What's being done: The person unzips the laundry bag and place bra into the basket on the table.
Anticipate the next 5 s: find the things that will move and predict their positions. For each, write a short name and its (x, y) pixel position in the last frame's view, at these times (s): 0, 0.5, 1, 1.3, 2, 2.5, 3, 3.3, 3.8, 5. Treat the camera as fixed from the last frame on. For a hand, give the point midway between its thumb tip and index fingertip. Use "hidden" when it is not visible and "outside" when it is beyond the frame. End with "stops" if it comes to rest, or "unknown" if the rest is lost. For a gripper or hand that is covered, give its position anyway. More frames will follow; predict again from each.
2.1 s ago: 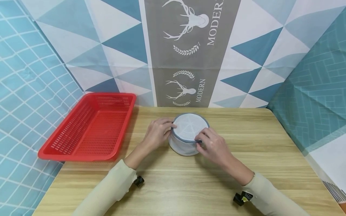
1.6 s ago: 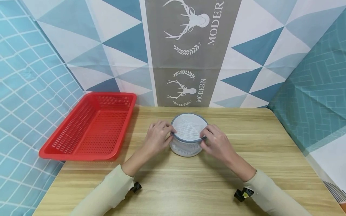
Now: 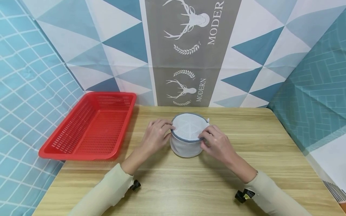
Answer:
right hand: (200, 140) (193, 142) (191, 143) (195, 141) (190, 143) (191, 143) (199, 140) (197, 141) (194, 143) (198, 142)

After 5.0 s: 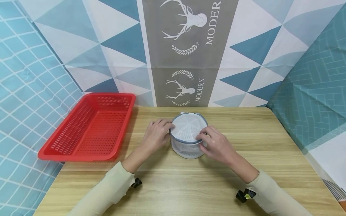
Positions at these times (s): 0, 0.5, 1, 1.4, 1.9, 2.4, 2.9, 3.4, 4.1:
left hand: (169, 130) (168, 135) (164, 132) (168, 134) (171, 137) (169, 138) (168, 136) (171, 129) (173, 129)
right hand: (196, 142) (200, 140) (196, 139) (190, 142) (191, 147) (193, 143) (196, 141) (189, 137) (188, 138)

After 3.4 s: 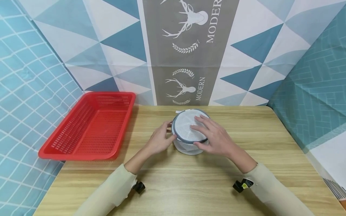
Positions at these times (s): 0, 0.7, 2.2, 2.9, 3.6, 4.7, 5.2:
right hand: (189, 136) (188, 137) (188, 136) (190, 111) (196, 83) (200, 91) (198, 102)

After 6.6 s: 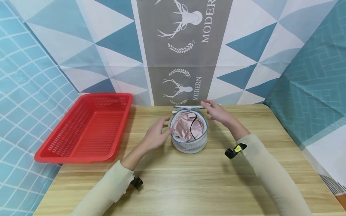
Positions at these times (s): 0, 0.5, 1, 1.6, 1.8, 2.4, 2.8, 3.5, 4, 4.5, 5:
left hand: (168, 123) (173, 123) (175, 126) (175, 127) (174, 127) (174, 123) (177, 122) (177, 123) (177, 126) (174, 123) (179, 125)
right hand: (201, 101) (196, 111) (188, 121) (194, 120) (198, 119) (199, 124) stops

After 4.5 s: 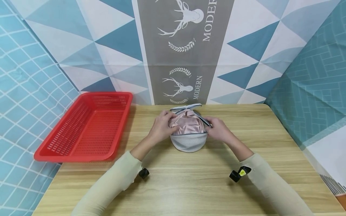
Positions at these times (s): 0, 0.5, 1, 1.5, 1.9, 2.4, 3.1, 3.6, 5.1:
pale pink satin bra: (187, 123) (189, 124) (188, 123) (188, 124) (186, 121) (184, 121) (187, 126) (186, 126) (177, 119)
left hand: (175, 123) (179, 124) (176, 126) (176, 128) (171, 125) (171, 121) (176, 125) (174, 126) (161, 119)

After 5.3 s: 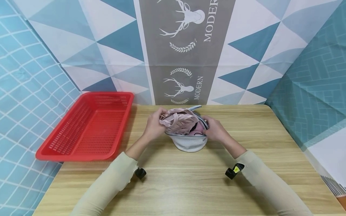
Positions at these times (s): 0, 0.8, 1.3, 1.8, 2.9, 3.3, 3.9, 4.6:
pale pink satin bra: (179, 121) (182, 121) (180, 112) (176, 113) (167, 112) (160, 110) (151, 108) (137, 104)
left hand: (164, 120) (167, 115) (164, 108) (161, 110) (152, 111) (146, 111) (137, 108) (123, 105)

